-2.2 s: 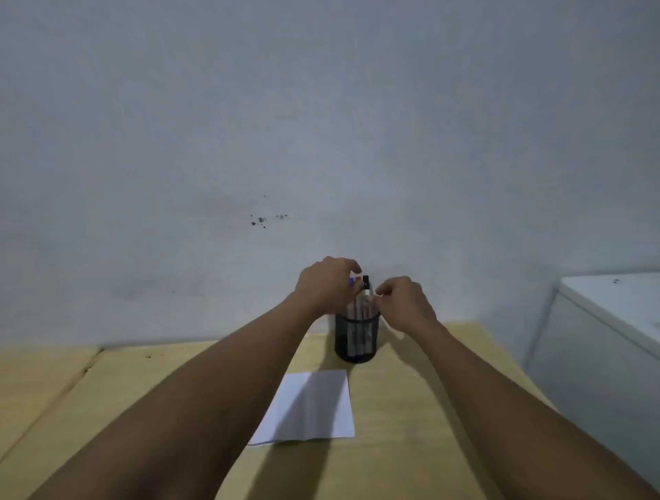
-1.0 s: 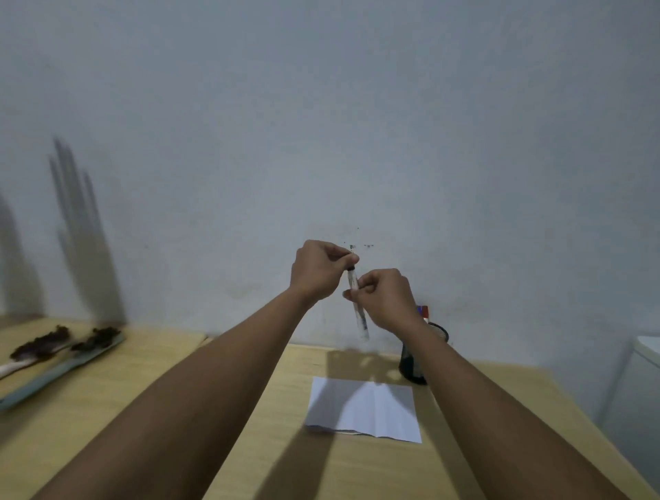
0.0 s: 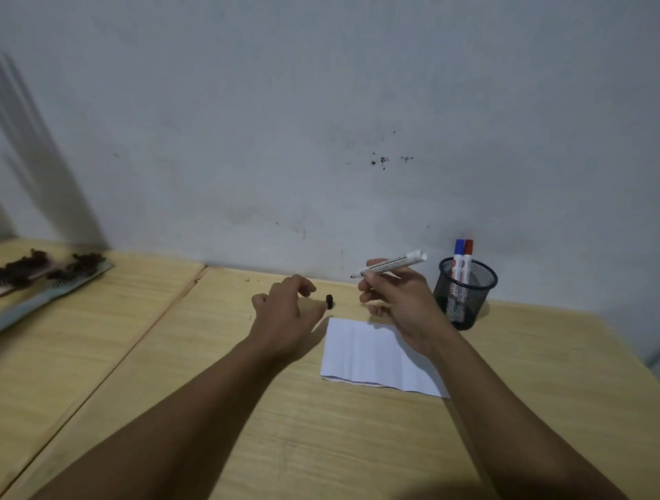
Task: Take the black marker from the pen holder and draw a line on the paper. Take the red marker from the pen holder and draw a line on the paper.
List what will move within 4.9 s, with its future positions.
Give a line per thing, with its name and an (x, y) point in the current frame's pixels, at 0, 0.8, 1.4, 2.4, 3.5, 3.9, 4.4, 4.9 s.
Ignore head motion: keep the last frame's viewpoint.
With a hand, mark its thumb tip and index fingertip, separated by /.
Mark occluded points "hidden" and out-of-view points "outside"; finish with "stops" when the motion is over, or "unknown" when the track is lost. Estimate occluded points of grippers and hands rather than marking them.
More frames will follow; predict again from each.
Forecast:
black marker: (390, 265) (363, 293) (363, 293) (458, 260) (577, 219) (511, 230) (492, 259) (467, 281)
black marker cap: (329, 302) (329, 302) (329, 302) (360, 276) (498, 226) (492, 213) (501, 229) (472, 246)
red marker cap: (468, 246) (468, 246) (468, 246) (468, 246) (468, 246) (468, 246) (456, 234) (441, 217)
left hand: (327, 307)/(316, 292) (331, 347)/(321, 324) (330, 347)/(322, 324) (355, 270)/(358, 276) (508, 237)/(516, 220) (518, 213)/(516, 194) (476, 244)/(477, 242) (481, 229)/(482, 223)
right hand: (366, 276)/(363, 268) (338, 301)/(340, 310) (337, 303)/(338, 311) (428, 254)/(421, 268) (538, 198)/(533, 251) (506, 238)/(508, 222) (491, 253)/(514, 208) (500, 235)/(501, 212)

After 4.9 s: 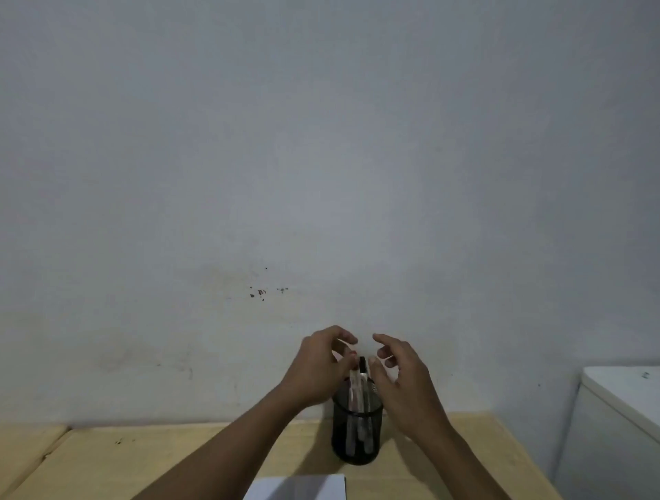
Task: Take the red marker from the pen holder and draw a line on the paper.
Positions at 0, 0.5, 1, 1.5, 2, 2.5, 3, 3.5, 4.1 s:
red marker: (359, 404) (332, 335) (303, 385) (306, 424) (267, 442) (267, 439) (263, 443) (287, 399) (337, 370)
red marker cap: (307, 350) (267, 338) (197, 392) (189, 463) (184, 467) (184, 467) (184, 467) (184, 467) (260, 395)
left hand: (355, 351)/(356, 344) (259, 324)/(267, 326) (195, 376)/(200, 382) (191, 462)/(188, 426) outside/(205, 496) outside outside (193, 471)/(180, 437) (253, 402)/(260, 392)
right hand: (371, 356)/(370, 332) (299, 330)/(296, 329) (249, 398)/(254, 385) (260, 438)/(262, 440) (221, 460)/(223, 474) (216, 462)/(219, 482) (213, 475)/(215, 488) (245, 408)/(242, 418) (292, 372)/(288, 388)

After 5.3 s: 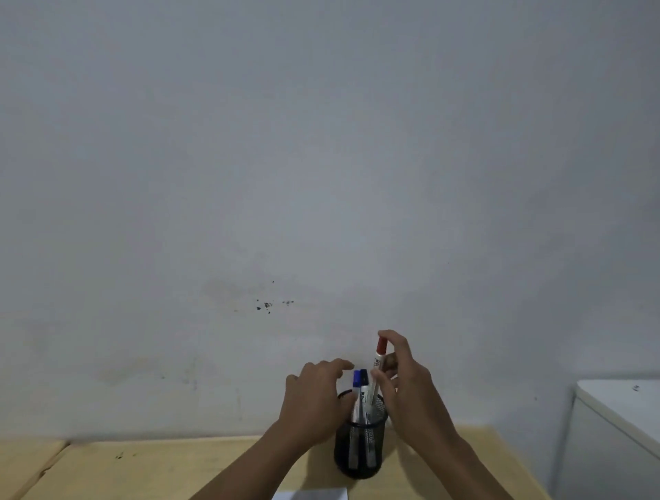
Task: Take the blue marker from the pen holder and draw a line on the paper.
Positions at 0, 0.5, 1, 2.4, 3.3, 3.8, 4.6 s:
red marker: (375, 379) (369, 417) stops
red marker cap: (382, 344) (368, 377) stops
blue marker: (356, 415) (356, 418) (328, 338) (297, 440) (270, 459) stops
blue marker cap: (357, 378) (357, 377) (282, 320) (197, 470) (197, 478) stops
left hand: (358, 385)/(353, 355) (356, 383)/(363, 362) (302, 313)/(289, 311) (208, 467)/(201, 466) outside outside outside
right hand: (374, 367)/(377, 332) (377, 381)/(371, 353) (346, 352)/(341, 346) (264, 454)/(268, 436) (235, 481)/(236, 478) (230, 482)/(228, 484) (228, 498)/(228, 492)

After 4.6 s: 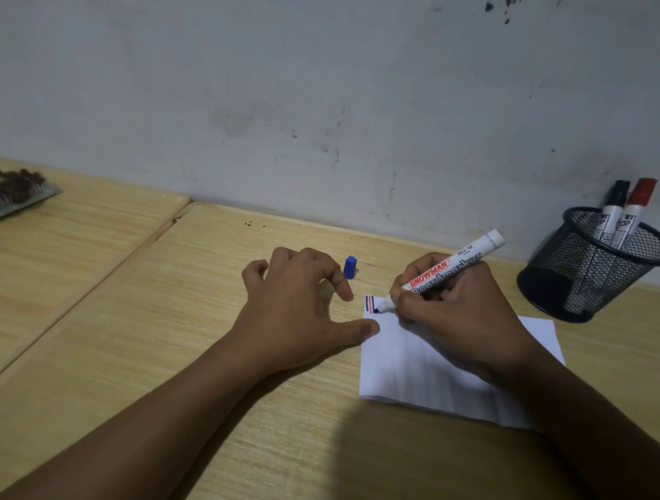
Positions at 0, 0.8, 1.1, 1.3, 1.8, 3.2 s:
blue marker: (440, 271) (630, 168) hidden hidden outside (631, 245)
blue marker cap: (350, 267) (537, 152) outside hidden outside (642, 192)
left hand: (380, 323)/(346, 294) (390, 205)/(384, 192) unknown
right hand: (392, 297)/(394, 291) (545, 159)/(557, 156) unknown

